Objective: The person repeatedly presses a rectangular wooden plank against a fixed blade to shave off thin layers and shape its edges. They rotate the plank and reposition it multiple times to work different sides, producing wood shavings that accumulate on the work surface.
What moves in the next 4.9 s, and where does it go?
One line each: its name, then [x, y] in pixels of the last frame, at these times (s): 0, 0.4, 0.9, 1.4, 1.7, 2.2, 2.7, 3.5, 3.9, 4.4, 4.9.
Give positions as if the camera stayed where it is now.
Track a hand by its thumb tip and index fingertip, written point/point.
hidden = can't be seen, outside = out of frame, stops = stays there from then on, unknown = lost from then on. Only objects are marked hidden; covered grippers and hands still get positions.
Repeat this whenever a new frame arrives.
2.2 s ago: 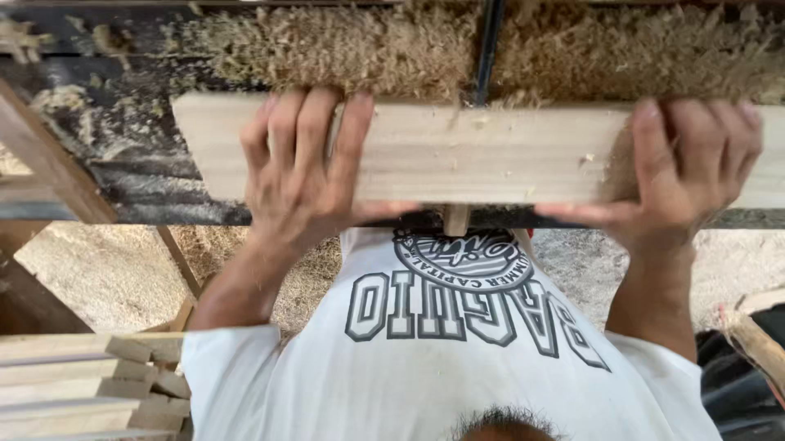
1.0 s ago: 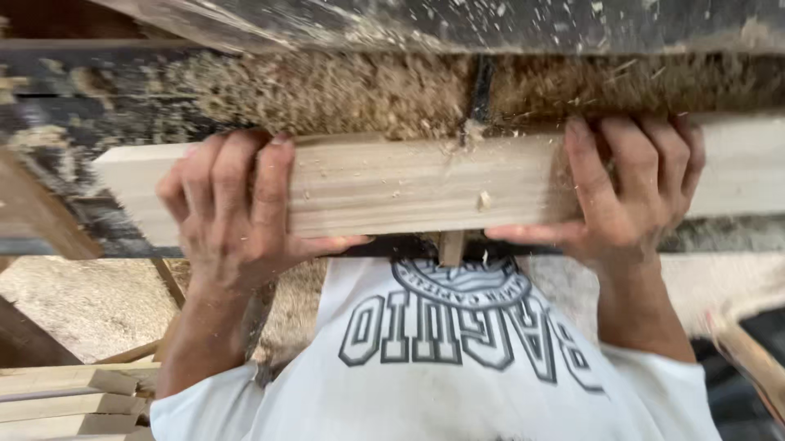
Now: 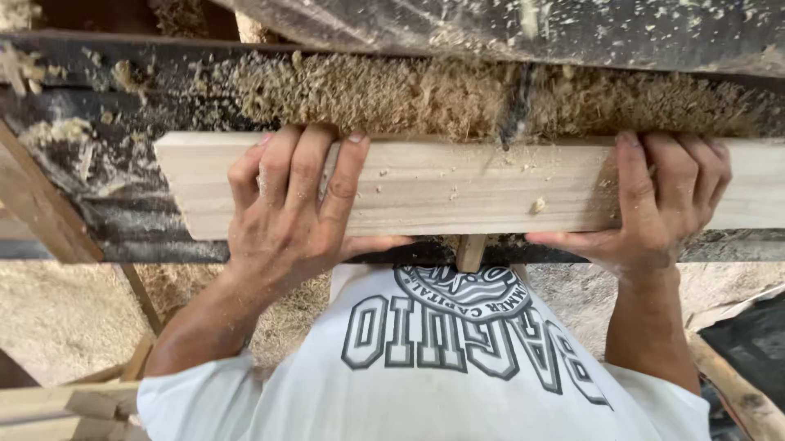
long pale wooden plank: [515, 187] [508, 198] [546, 187] [553, 196] [548, 172] [554, 170] [556, 280] [542, 291] [543, 341] [572, 255] [579, 238]
left hand: [416, 242]/[365, 138] [390, 247]/[320, 150] [437, 235]/[399, 124] [428, 240]/[378, 138] [418, 229]/[365, 116] [384, 214]/[328, 103] [398, 244]/[387, 261] [239, 314]/[174, 211] [324, 307]/[271, 241] [376, 246]/[327, 207] [391, 239]/[367, 209]
right hand: [532, 233]/[619, 143] [502, 246]/[586, 151] [561, 229]/[655, 149] [542, 240]/[631, 149] [538, 217]/[630, 126] [510, 203]/[613, 118] [531, 285]/[588, 242] [574, 218]/[553, 189] [530, 333]/[598, 260] [515, 279]/[584, 204] [538, 296]/[603, 215]

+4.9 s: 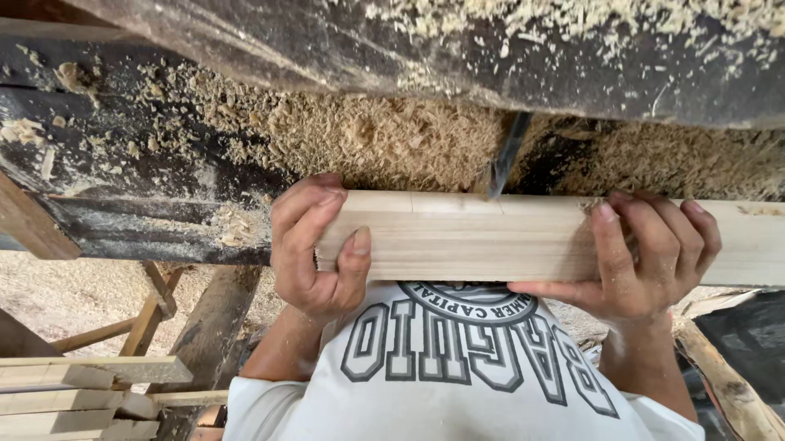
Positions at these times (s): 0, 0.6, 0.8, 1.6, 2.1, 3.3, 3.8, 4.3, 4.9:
long pale wooden plank: [558, 238] [558, 230] [562, 230] [571, 237] [578, 229] [570, 208] [579, 231] [578, 224] [583, 211]
left hand: [359, 229]/[332, 198] [355, 217]/[331, 192] [357, 217]/[332, 193] [355, 215]/[335, 197] [373, 227]/[348, 209] [366, 200]/[345, 191] [376, 229]/[357, 223] [379, 212]/[359, 206] [375, 198]/[359, 192]
right hand: [517, 287]/[592, 210] [512, 284]/[591, 205] [507, 281]/[591, 199] [528, 261]/[604, 184] [530, 285]/[614, 204] [534, 260]/[632, 177] [536, 282]/[622, 201] [532, 281]/[625, 193] [541, 264]/[640, 176]

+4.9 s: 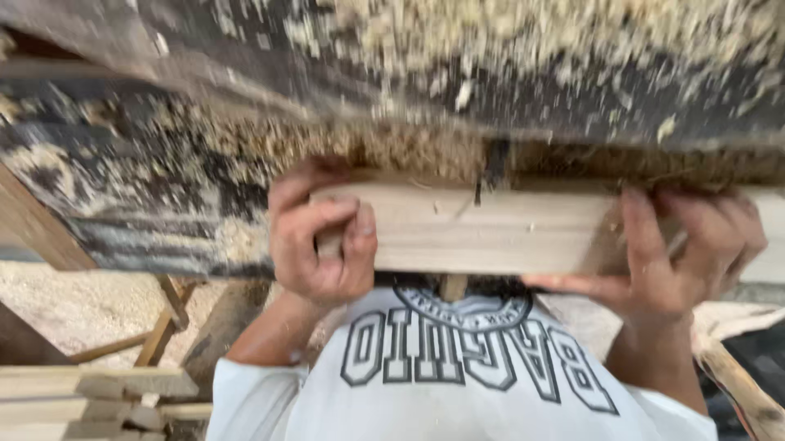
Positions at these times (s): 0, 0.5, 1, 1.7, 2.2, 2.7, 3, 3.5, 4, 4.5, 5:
long pale wooden plank: [570, 230] [575, 248] [580, 241] [580, 226] [581, 251] [588, 245] [589, 240] [595, 230] [590, 253] [593, 249] [590, 243]
left hand: [369, 219]/[352, 213] [380, 241]/[366, 240] [384, 232]/[365, 228] [385, 219]/[369, 208] [398, 232]/[389, 225] [399, 241]/[395, 237] [402, 227]/[395, 223] [396, 228]/[393, 220] [411, 237]/[405, 235] [412, 239]/[409, 235] [415, 228]/[413, 222]
right hand: [537, 282]/[629, 196] [541, 302]/[623, 218] [538, 302]/[624, 212] [558, 287]/[657, 200] [552, 298]/[637, 218] [554, 295]/[643, 217] [553, 296]/[644, 215] [562, 279]/[654, 193] [564, 294]/[647, 212] [566, 300]/[649, 222] [566, 299]/[653, 216]

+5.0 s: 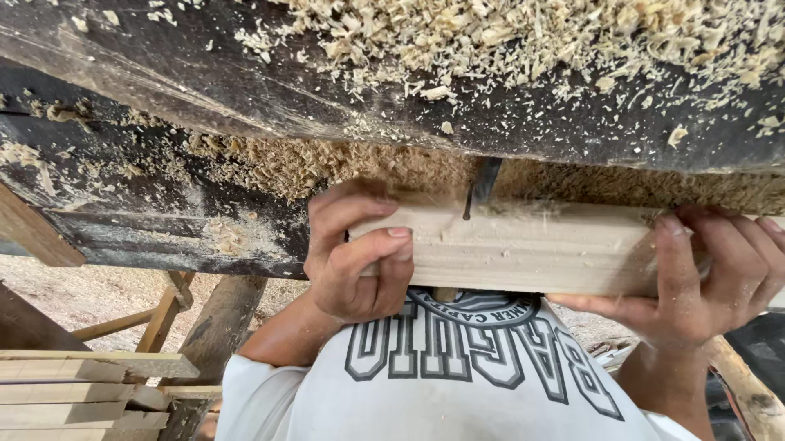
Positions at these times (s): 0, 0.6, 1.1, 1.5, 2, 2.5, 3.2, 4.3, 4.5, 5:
long pale wooden plank: [586, 250] [595, 220] [580, 262] [585, 257] [591, 253] [597, 232] [580, 277] [567, 269] [560, 274] [577, 251]
left hand: [404, 231]/[400, 228] [396, 222]/[389, 217] [395, 264]/[383, 245] [390, 239]/[384, 235] [392, 238]/[384, 234] [395, 224]/[385, 218] [397, 223]/[390, 213] [377, 226]/[371, 209] [375, 219]/[363, 205] [386, 205]/[376, 186]
right hand: [561, 298]/[656, 219] [595, 262]/[678, 173] [584, 313]/[670, 227] [580, 308]/[666, 227] [580, 297]/[674, 223] [604, 270]/[707, 185] [564, 294]/[662, 218] [535, 300]/[630, 218] [534, 304]/[626, 221] [541, 285]/[645, 217]

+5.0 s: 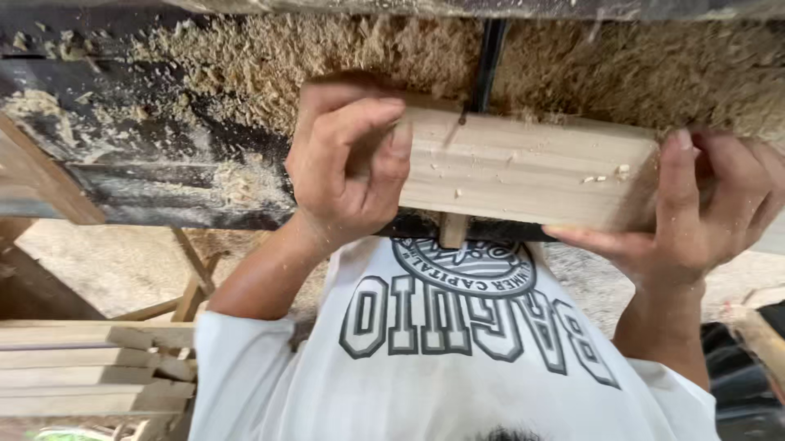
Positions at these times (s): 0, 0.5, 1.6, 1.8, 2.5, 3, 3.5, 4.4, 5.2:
long pale wooden plank: [586, 175] [574, 171] [553, 167] [570, 184] [555, 154] [548, 178] [561, 181] [557, 164] [607, 157]
left hand: [386, 136]/[375, 113] [392, 138]/[381, 111] [369, 133]/[347, 105] [381, 135]/[360, 107] [424, 211]/[409, 90] [399, 212]/[358, 112] [419, 215]/[395, 126] [406, 209]/[382, 117] [451, 203]/[439, 116]
right hand: [554, 229]/[660, 141] [540, 231]/[651, 138] [523, 219]/[619, 127] [533, 230]/[629, 136] [550, 197]/[633, 104] [501, 220]/[592, 126] [513, 226]/[605, 135] [510, 213]/[607, 121] [578, 198]/[694, 115]

